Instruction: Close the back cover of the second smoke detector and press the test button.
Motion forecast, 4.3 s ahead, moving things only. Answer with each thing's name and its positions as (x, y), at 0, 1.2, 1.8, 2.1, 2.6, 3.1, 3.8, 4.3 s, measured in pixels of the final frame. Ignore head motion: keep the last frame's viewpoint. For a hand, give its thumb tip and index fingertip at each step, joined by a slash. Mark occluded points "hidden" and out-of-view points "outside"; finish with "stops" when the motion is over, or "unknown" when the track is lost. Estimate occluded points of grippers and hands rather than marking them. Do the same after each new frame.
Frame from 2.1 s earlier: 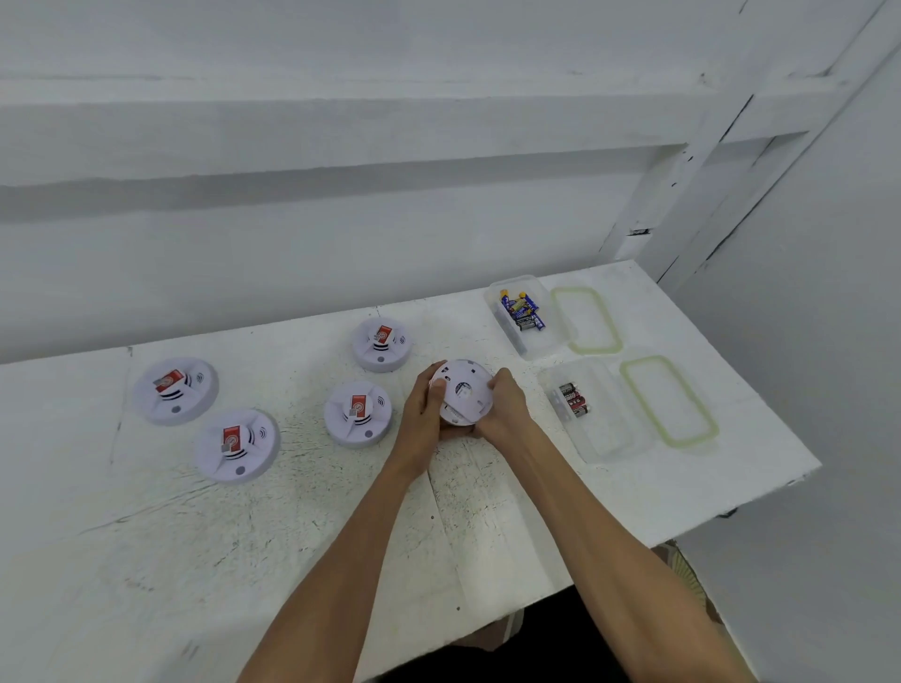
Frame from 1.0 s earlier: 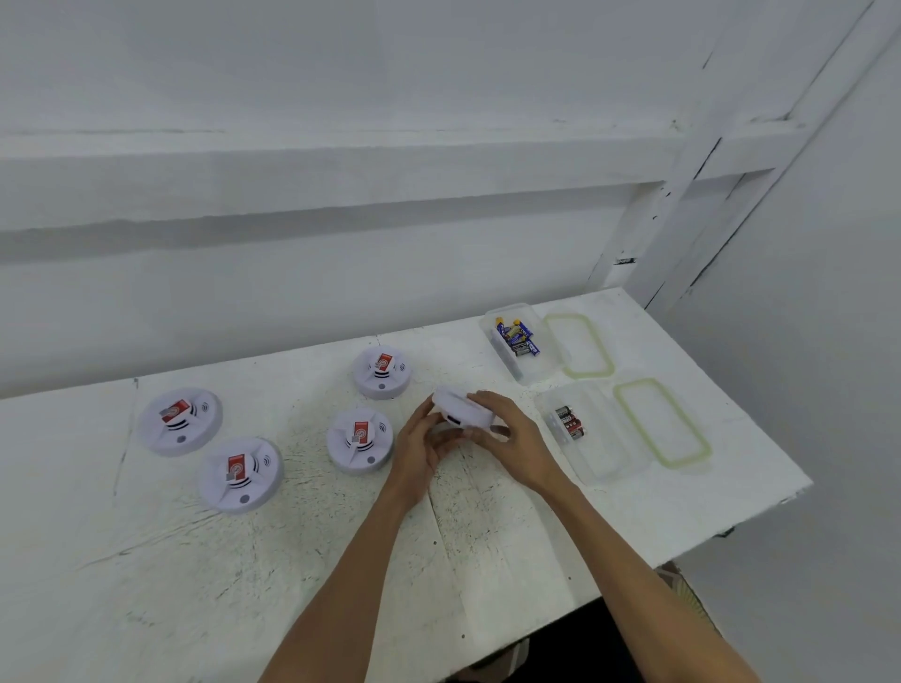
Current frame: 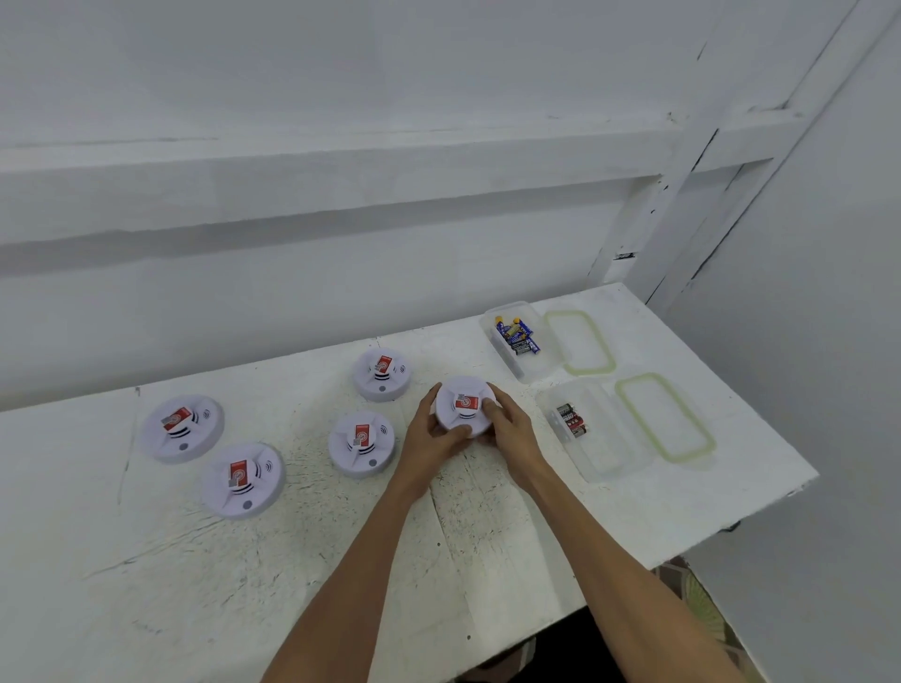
left hand: (471, 428)/(447, 388) (462, 416)/(452, 389) (447, 409)/(446, 392) stops

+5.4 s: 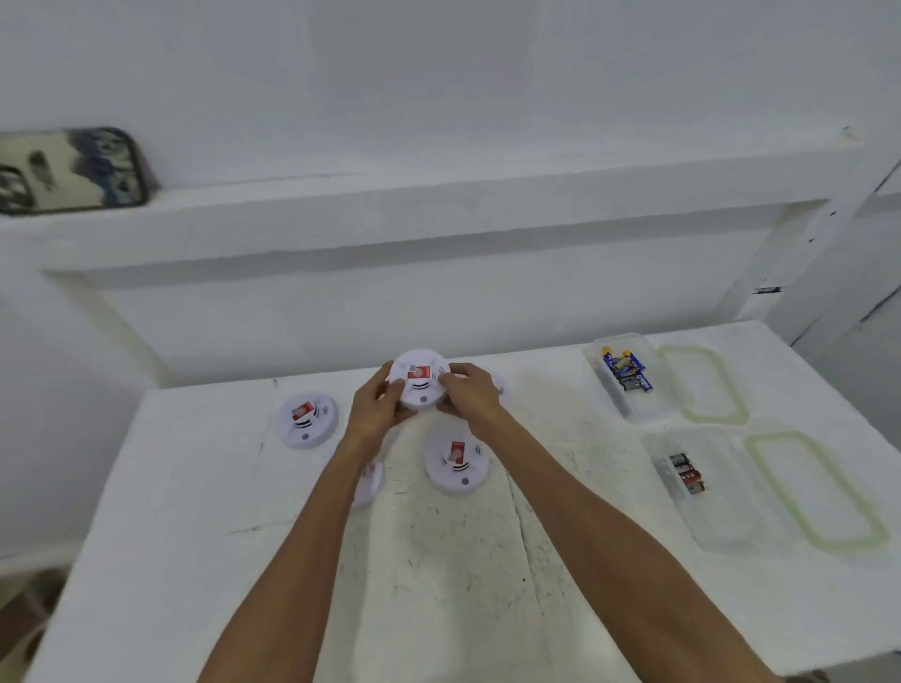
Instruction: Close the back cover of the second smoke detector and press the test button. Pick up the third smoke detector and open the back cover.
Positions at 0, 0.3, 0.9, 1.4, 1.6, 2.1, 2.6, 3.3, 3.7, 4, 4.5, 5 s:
white round smoke detector: (420, 377) (392, 392) (396, 401) stops
white round smoke detector: (500, 391) (500, 391) (500, 391) (478, 393) (482, 389) (534, 406) (558, 448) (556, 443) (564, 450) stops
white plastic back cover: hidden hidden hidden hidden hidden (532, 403) (556, 439) (557, 437) (565, 442) stops
left hand: (400, 383)/(402, 367) (371, 399)/(378, 398) (388, 390)/(389, 371) (446, 408)/(451, 409) (448, 413)/(466, 395) (507, 401)/(508, 383) (549, 467)/(544, 423) (532, 439)/(533, 420) (544, 449)/(540, 421) (551, 466)/(545, 424) stops
right hand: (443, 375)/(442, 373) (420, 399)/(417, 407) (472, 373)/(465, 368) (505, 399)/(516, 384) (505, 408)/(509, 387) (544, 394)/(556, 407) (560, 452)/(575, 424) (546, 457)/(576, 434) (544, 456)/(586, 426) (543, 467)/(579, 427) (544, 477)/(574, 429) (554, 466)/(579, 430)

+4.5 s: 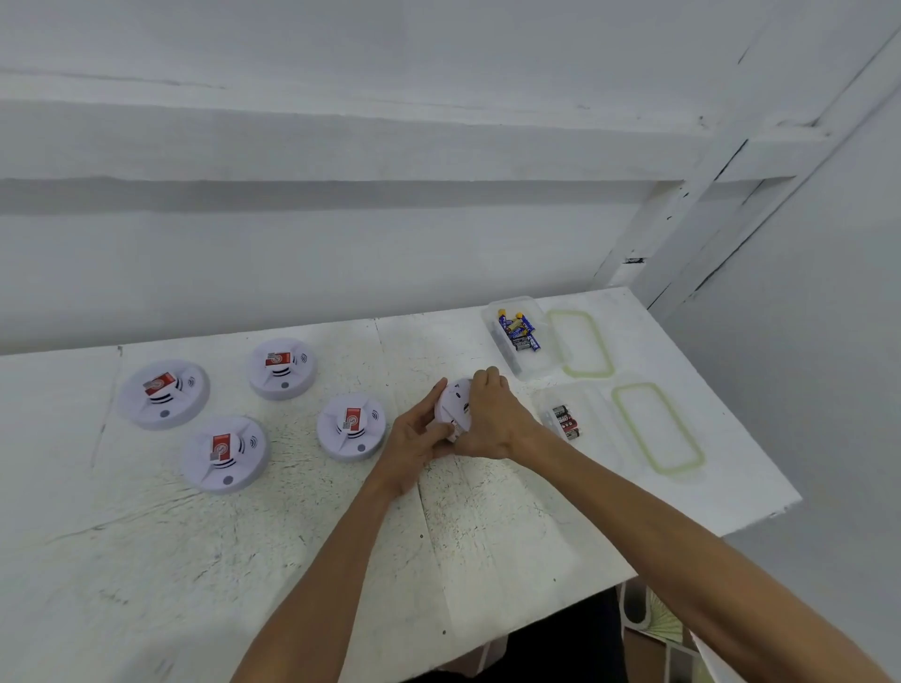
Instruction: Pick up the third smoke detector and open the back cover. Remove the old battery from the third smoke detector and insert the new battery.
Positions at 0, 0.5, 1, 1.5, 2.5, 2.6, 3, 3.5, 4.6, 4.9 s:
white plastic back cover: (460, 403) (463, 403) (462, 403) (460, 404) (535, 386) (539, 388) (506, 416) (503, 431) stops
left hand: (451, 428)/(445, 388) (450, 426)/(442, 387) (449, 425)/(444, 387) (446, 423)/(445, 390) (441, 412)/(444, 387) (440, 411)/(441, 386) (432, 413)/(435, 391) (446, 415)/(439, 384) (455, 421)/(447, 386) (456, 423)/(445, 385)
right hand: (443, 438)/(472, 389) (452, 426)/(477, 390) (447, 427)/(475, 392) (447, 426)/(473, 389) (553, 374)/(548, 389) (556, 378)/(552, 392) (523, 402)/(523, 385) (486, 382)/(485, 378) (479, 390)/(482, 412) (469, 395)/(473, 411)

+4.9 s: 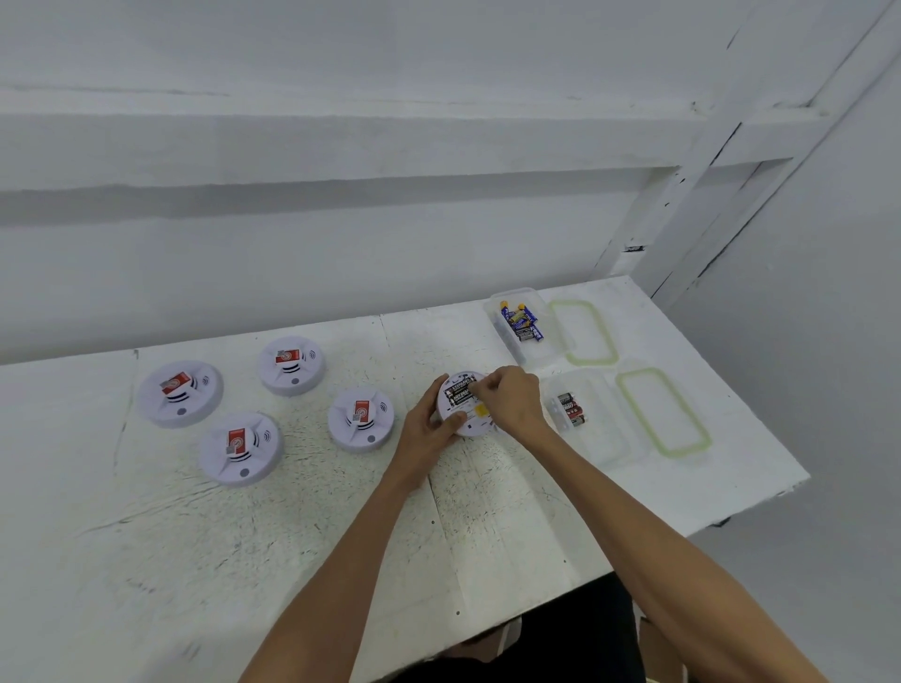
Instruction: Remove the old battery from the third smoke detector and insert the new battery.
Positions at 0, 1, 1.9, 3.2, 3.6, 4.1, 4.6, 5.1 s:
black battery: (463, 394) (546, 370) (579, 410) hidden hidden hidden hidden hidden
black battery: (458, 386) (462, 386) (462, 387) hidden (493, 370) (589, 429) stops
left hand: (462, 412)/(450, 375) (464, 415)/(454, 382) (464, 414)/(459, 383) (457, 417)/(462, 392) (464, 412)/(456, 382) (467, 416)/(458, 383) (465, 417)/(458, 385) (459, 406)/(444, 373)
right hand: (474, 383)/(478, 399) (555, 357)/(559, 356) (593, 407)/(585, 395) (451, 395)/(456, 398) (487, 368)/(485, 365) (588, 423)/(598, 439) (600, 409)/(601, 417) (550, 341)/(538, 330)

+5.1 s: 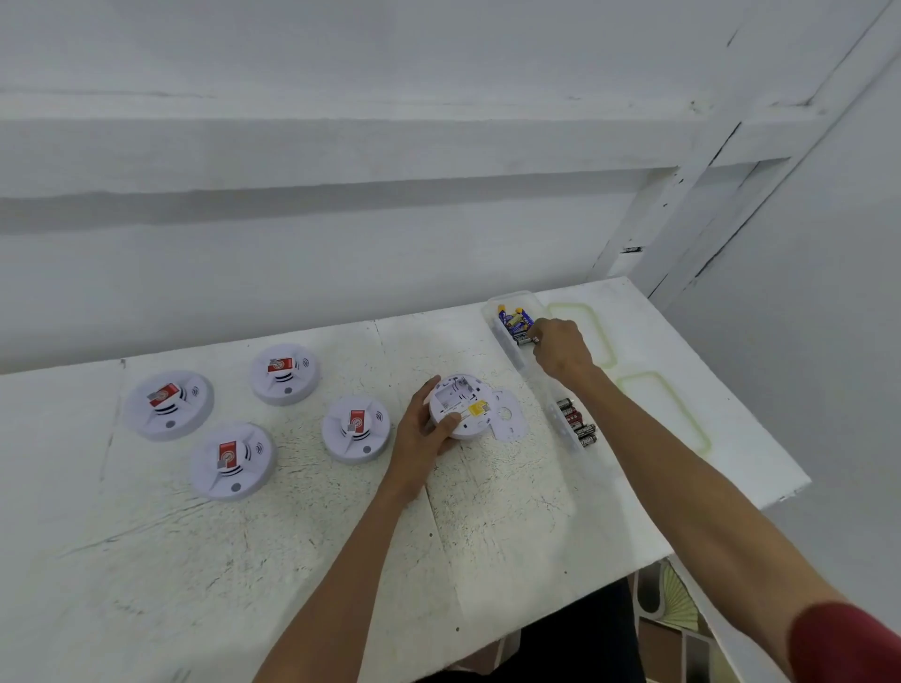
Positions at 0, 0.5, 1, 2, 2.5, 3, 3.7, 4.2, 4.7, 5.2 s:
blue and yellow battery: hidden hidden (520, 323) (460, 397) (454, 403) stops
blue and yellow battery: hidden hidden hidden hidden hidden hidden hidden (526, 331) (543, 310) (463, 376)
right hand: (549, 346)/(536, 335) (538, 332)/(526, 309) (522, 333)/(527, 304) (472, 391)/(466, 392) (462, 408)/(460, 386) (524, 341)/(512, 338) (546, 346)/(544, 334) (546, 346)/(544, 334) (533, 315)/(537, 310) (456, 381)/(459, 371)

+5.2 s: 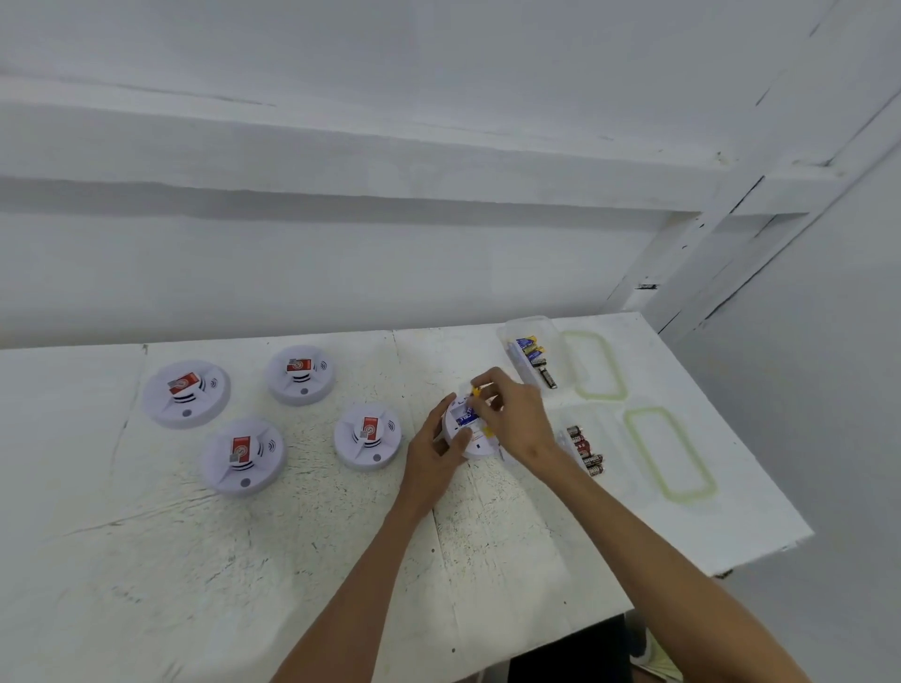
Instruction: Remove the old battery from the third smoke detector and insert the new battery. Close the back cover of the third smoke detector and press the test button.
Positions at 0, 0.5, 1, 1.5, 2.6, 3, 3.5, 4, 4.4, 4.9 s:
white plastic back cover: hidden hidden hidden hidden (508, 432) (509, 430) (504, 401) (503, 386) (477, 412) (476, 413)
blue and yellow battery: (479, 394) (471, 407) (471, 405) (465, 413) (452, 405) (455, 399) (458, 405) (452, 404) hidden hidden
left hand: (465, 429)/(453, 395) (466, 428)/(451, 395) (464, 429)/(450, 394) (460, 429)/(453, 397) (442, 436)/(433, 388) (446, 432)/(440, 400) (453, 437)/(442, 403) (453, 430)/(450, 404) (456, 424)/(447, 394) (454, 421)/(449, 395)
right hand: (472, 398)/(476, 389) (455, 412)/(470, 390) (443, 409)/(464, 393) (465, 402)/(467, 398) (496, 445)/(522, 423) (499, 443)/(522, 426) (491, 408)/(502, 400) (500, 393)/(507, 384) (470, 434)/(477, 399) (473, 436)/(475, 396)

